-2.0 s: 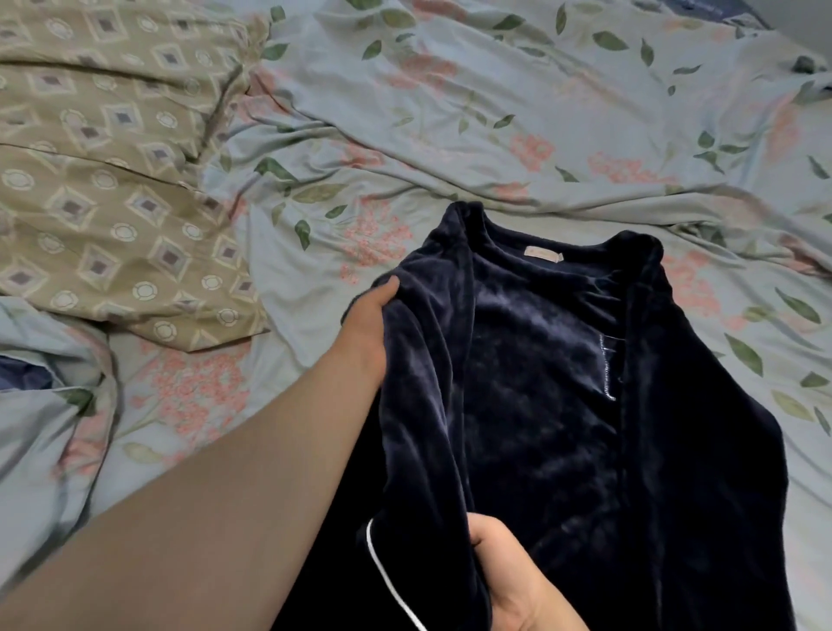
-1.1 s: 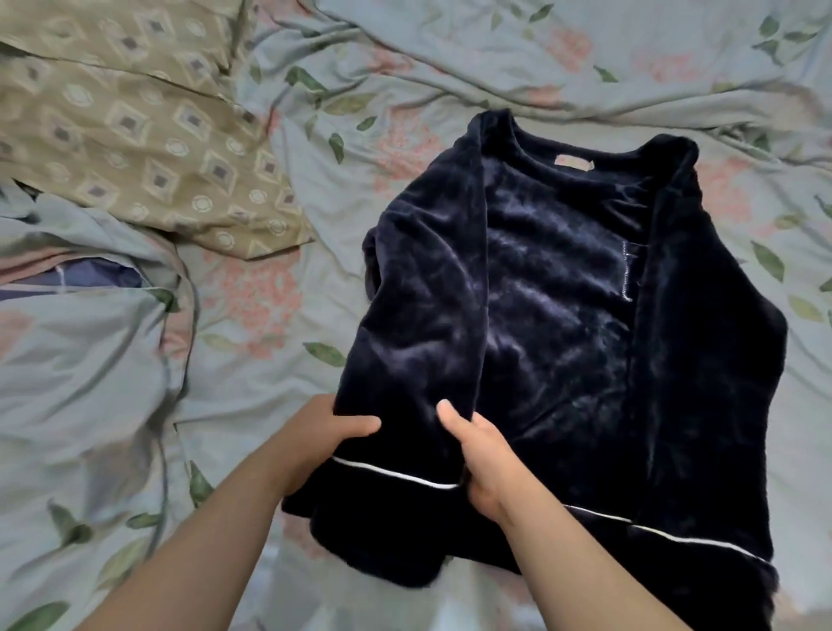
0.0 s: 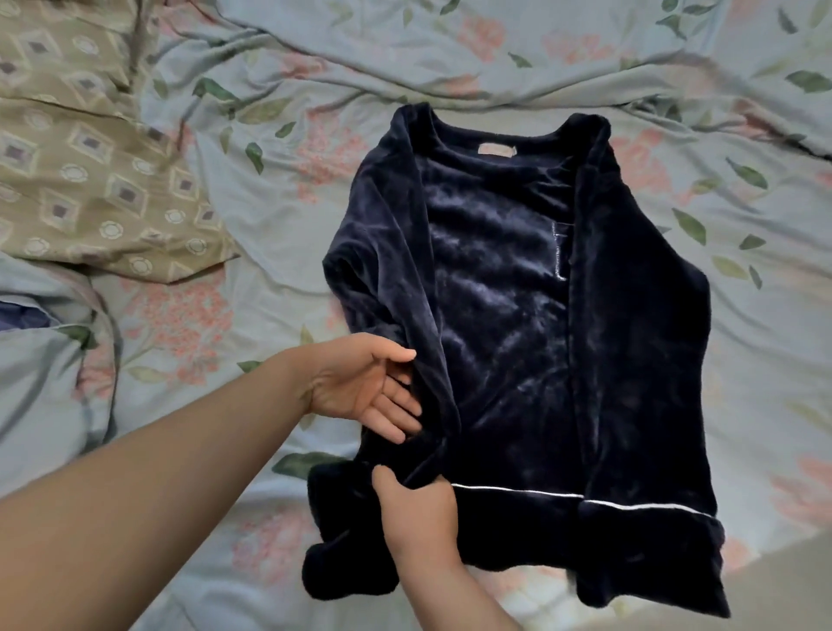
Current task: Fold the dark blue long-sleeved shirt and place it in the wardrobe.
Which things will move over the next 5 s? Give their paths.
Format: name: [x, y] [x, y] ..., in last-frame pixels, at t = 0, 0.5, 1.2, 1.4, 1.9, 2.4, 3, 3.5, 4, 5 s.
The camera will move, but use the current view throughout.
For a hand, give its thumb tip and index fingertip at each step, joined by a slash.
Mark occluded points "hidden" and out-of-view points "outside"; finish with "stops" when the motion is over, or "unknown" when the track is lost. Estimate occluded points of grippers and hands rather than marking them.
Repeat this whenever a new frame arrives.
dark blue long-sleeved shirt: [514, 351] [564, 369] [641, 338] [615, 346] [615, 382] [639, 562] [616, 367] [570, 361] [567, 355] [571, 388]
left hand: [417, 354]/[414, 391] [494, 264]/[476, 255] [643, 332]/[623, 321] [556, 460]/[530, 474] [560, 555]/[537, 539] outside [533, 255]/[487, 242] [556, 316]/[539, 271] [543, 328]/[526, 280] [505, 376]/[502, 388]
right hand: [373, 467]/[393, 472] [581, 496]/[570, 487] [710, 476]/[693, 463] [688, 491]/[689, 461] [713, 555]/[678, 533] outside [712, 289]/[703, 277] [601, 318]/[618, 282] [587, 329]/[606, 290] [639, 376]/[606, 394]

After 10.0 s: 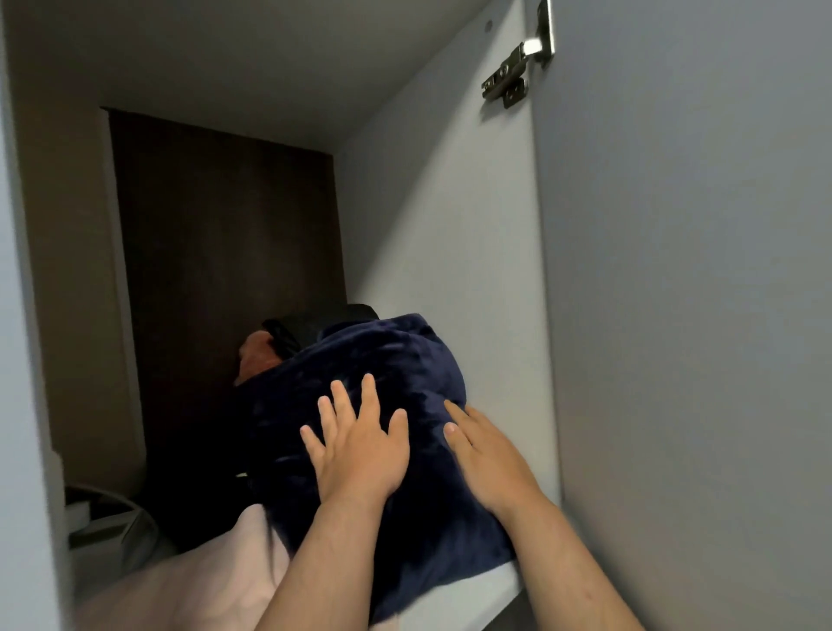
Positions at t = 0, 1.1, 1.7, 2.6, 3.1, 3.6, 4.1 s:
dark blue long-sleeved shirt: [390, 455] [373, 456] [340, 478] stops
white wardrobe door: [702, 325] [702, 325] [702, 325] outside outside outside outside
left hand: [393, 407]/[361, 373] [404, 465]/[362, 423] outside/[414, 581] unknown
right hand: [449, 424]/[447, 397] [463, 453]/[469, 411] outside/[528, 562] unknown

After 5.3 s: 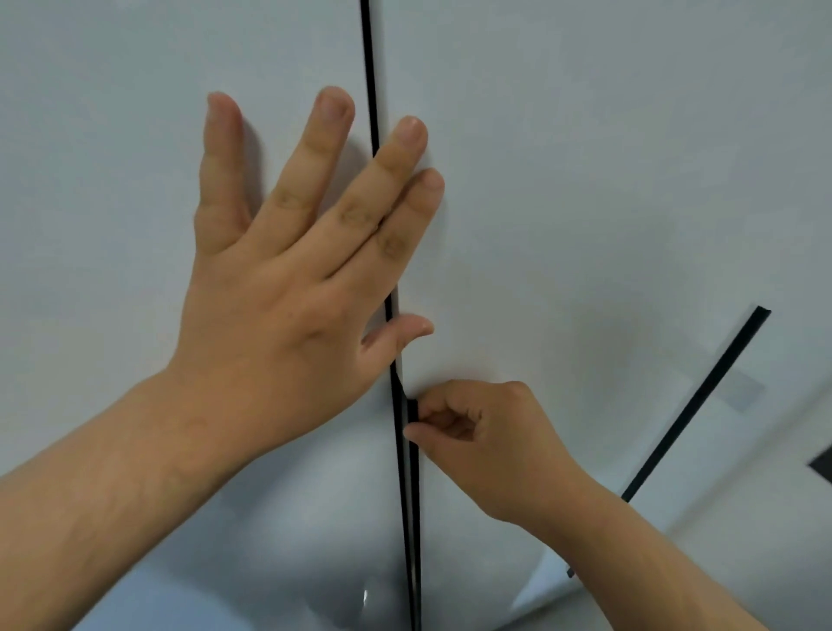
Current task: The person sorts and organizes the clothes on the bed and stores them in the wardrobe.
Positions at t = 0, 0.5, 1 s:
left hand: [415, 295]/[408, 156] [396, 283]/[386, 163] [380, 289]/[367, 180]
right hand: [409, 427]/[414, 444] [399, 414]/[406, 422] [405, 416]/[403, 419]

